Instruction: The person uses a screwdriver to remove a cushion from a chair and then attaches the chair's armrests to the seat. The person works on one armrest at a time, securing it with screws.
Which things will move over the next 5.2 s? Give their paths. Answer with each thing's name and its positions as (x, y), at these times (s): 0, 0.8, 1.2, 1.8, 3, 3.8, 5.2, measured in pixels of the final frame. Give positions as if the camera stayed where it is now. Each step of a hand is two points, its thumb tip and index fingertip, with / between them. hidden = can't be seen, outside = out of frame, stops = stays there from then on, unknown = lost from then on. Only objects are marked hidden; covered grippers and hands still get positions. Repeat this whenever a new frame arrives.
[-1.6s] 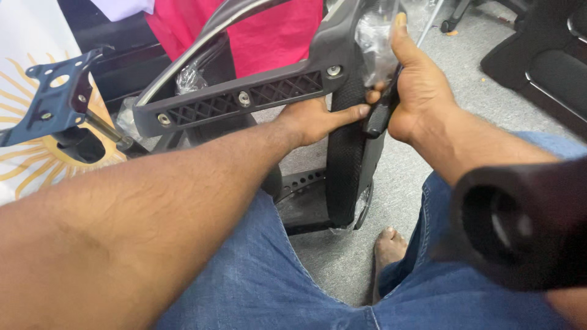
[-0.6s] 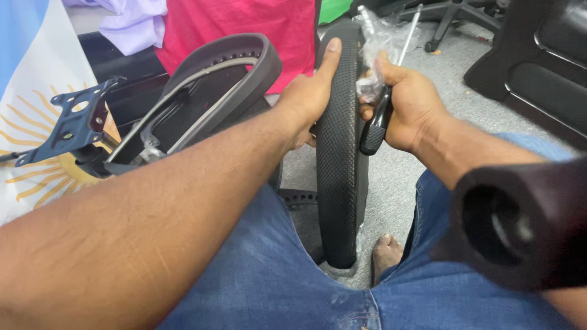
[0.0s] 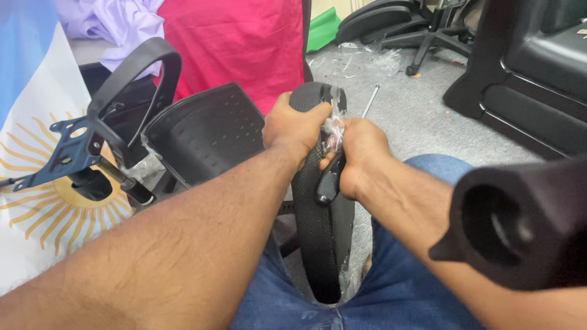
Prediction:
black-handled screwdriver: (339, 160) (366, 166) (334, 207) (332, 190) (365, 170) (332, 190) (326, 193)
black seat cushion: (321, 192) (289, 179) (279, 152) (277, 147) (293, 167) (293, 164) (287, 163)
clear plastic wrap scrap: (334, 128) (327, 131) (331, 144) stops
clear plastic wrap scrap: (344, 280) (344, 280) (313, 224) (304, 190) (337, 226) hidden hidden
left hand: (326, 106)/(298, 96) (284, 153)/(233, 137) (269, 85)/(238, 86) (293, 143)/(243, 141) (278, 142)/(245, 138) (300, 178)/(246, 138) (295, 173)/(258, 155)
right hand: (337, 121)/(331, 124) (356, 136)/(354, 141) (303, 166)/(309, 185) (305, 156)/(307, 173) (367, 113)/(359, 127) (301, 168)/(301, 174) (299, 159)/(301, 178)

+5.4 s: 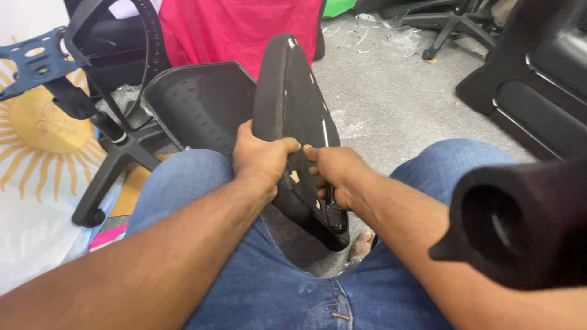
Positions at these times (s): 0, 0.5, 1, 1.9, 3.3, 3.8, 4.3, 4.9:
black-handled screwdriver: (330, 188) (337, 145) (350, 155) (303, 163) (334, 195) (281, 173) (250, 194) (223, 194)
black seat cushion: (295, 136) (273, 120) (331, 100) (398, 118) stops
black perforated chair back with armrests: (202, 108) (202, 108) (202, 108) (229, 98) (254, 149) (191, 203) stops
wheeled chair base with metal seat plate: (112, 130) (112, 130) (112, 130) (112, 130) (112, 130) (112, 130) (121, 163) (105, 151)
left hand: (293, 146)/(261, 123) (315, 133)/(263, 109) (344, 110)/(322, 97) (259, 119)/(255, 127) (310, 141)/(310, 112) (130, 130)/(130, 137) (76, 130)/(78, 143) (183, 129)/(183, 136)
right hand: (306, 145)/(307, 164) (313, 120)/(313, 126) (354, 119)/(340, 122) (292, 138)/(288, 137) (335, 130)/(330, 152) (247, 159)/(262, 183) (215, 185)/(229, 196) (187, 178)/(198, 192)

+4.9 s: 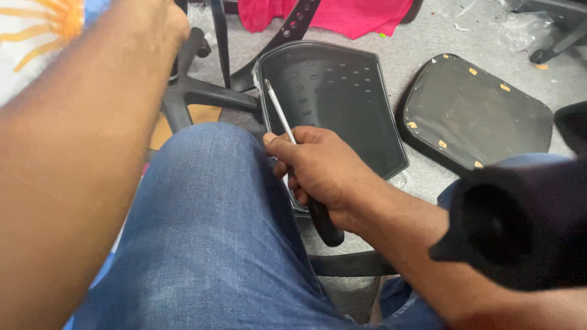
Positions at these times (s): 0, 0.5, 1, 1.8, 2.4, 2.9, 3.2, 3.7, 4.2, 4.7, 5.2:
black-handled screwdriver: (301, 170) (373, 68) (429, 60) (507, 49) (512, 110) (420, 138) (403, 122) (433, 97) (350, 140) (346, 179) (365, 84)
black perforated chair back with armrests: (330, 110) (330, 110) (330, 110) (367, 138) (339, 142) (379, 121) (397, 80) (477, 75) (455, 85) (355, 63) (350, 64)
wheeled chair base with metal seat plate: (179, 78) (280, 89) (423, 114) hidden hidden outside outside outside outside outside hidden
left hand: (262, 74)/(256, 82) (176, 65)/(180, 76) (267, 48)/(269, 60) (379, 264)/(350, 239) outside/(350, 5) unknown
right hand: (267, 139)/(273, 159) outside unknown

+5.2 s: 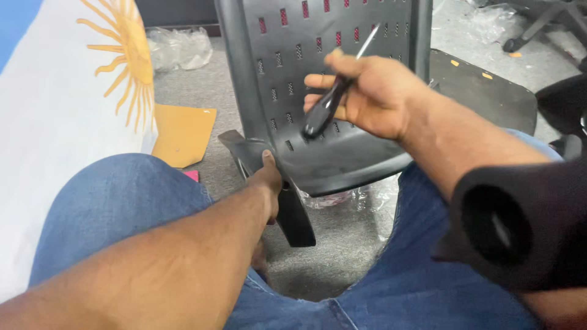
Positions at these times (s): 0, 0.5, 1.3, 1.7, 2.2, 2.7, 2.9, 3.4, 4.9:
black-handled screwdriver: (339, 87) (321, 217) (321, 187) (327, 191) (330, 178) (317, 170) (321, 167) (325, 158) (320, 160)
left hand: (265, 151)/(262, 183) (273, 165)/(281, 189) (270, 169)/(281, 191) (281, 175)/(291, 195) (275, 172)/(285, 190) (279, 178)/(288, 195) (283, 179)/(291, 195) (293, 179)/(299, 194) (287, 165)/(288, 176)
right hand: (325, 71)/(316, 79) (328, 236)/(324, 205) (328, 200)/(333, 176) (334, 195)/(333, 182) (327, 173)/(338, 179) (340, 173)/(339, 166) (320, 168)/(328, 153) (325, 139)/(343, 154) (312, 150)/(329, 140)

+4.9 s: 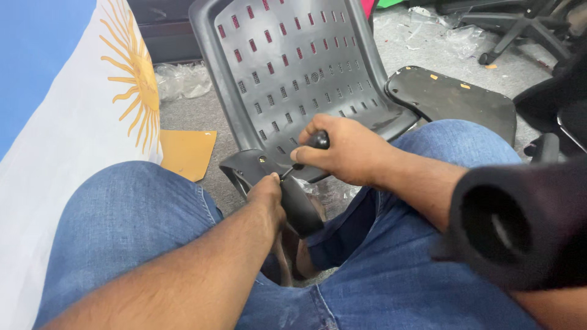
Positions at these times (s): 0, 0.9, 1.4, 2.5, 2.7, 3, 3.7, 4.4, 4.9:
black-handled screwdriver: (302, 160) (301, 149) (307, 147) (297, 133) (299, 133) (310, 147) (303, 151) (296, 155) (291, 131)
black perforated chair back with armrests: (298, 78) (299, 73) (294, 79) (280, 80) (279, 77) (293, 72) (289, 82) (291, 76) (265, 78)
left hand: (276, 171)/(278, 183) (276, 168)/(283, 176) (274, 166)/(284, 174) (272, 167)/(279, 180) (272, 167)/(278, 181) (280, 167)/(292, 177) (285, 172)/(293, 180) (289, 179)/(303, 182) (276, 165)/(289, 170)
right hand: (293, 152)/(309, 142) (290, 139)/(311, 130) (297, 130)/(318, 128) (295, 110)/(313, 105) (295, 110)/(311, 88) (307, 142)/(302, 113) (300, 142)/(305, 114) (283, 141)/(280, 115) (283, 110)/(287, 81)

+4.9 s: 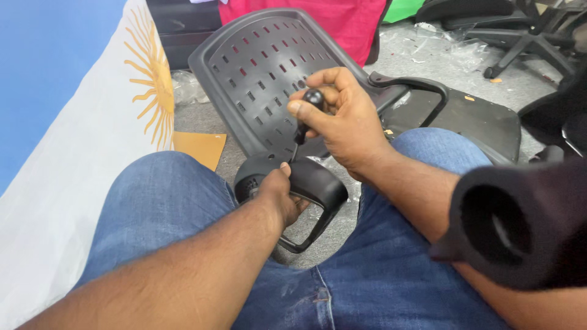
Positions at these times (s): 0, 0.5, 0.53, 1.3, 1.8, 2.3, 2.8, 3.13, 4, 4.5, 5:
black-handled screwdriver: (302, 128) (316, 133) (315, 133) (311, 132) (315, 137) (317, 137) (325, 140) (323, 134) (325, 134) (313, 134) (332, 129)
black perforated chair back with armrests: (280, 82) (288, 89) (289, 88) (285, 90) stops
left hand: (285, 164)/(297, 169) (303, 176)/(313, 186) (304, 176)/(315, 187) (319, 187)/(319, 199) (315, 190)/(276, 180) (318, 173)/(313, 166) (325, 169)/(315, 169) (321, 170)/(319, 162) (322, 168)/(318, 160) (325, 169)/(308, 169) (281, 171)/(277, 163)
right hand: (296, 109)/(300, 85) (306, 99)/(310, 79) (306, 100)/(311, 80) (312, 99)/(305, 85) (316, 112)/(308, 96) (326, 115)/(313, 96) (326, 114)/(323, 92) (326, 112)/(318, 94) (323, 113)/(319, 84) (317, 113)/(324, 95) (330, 95)/(331, 80)

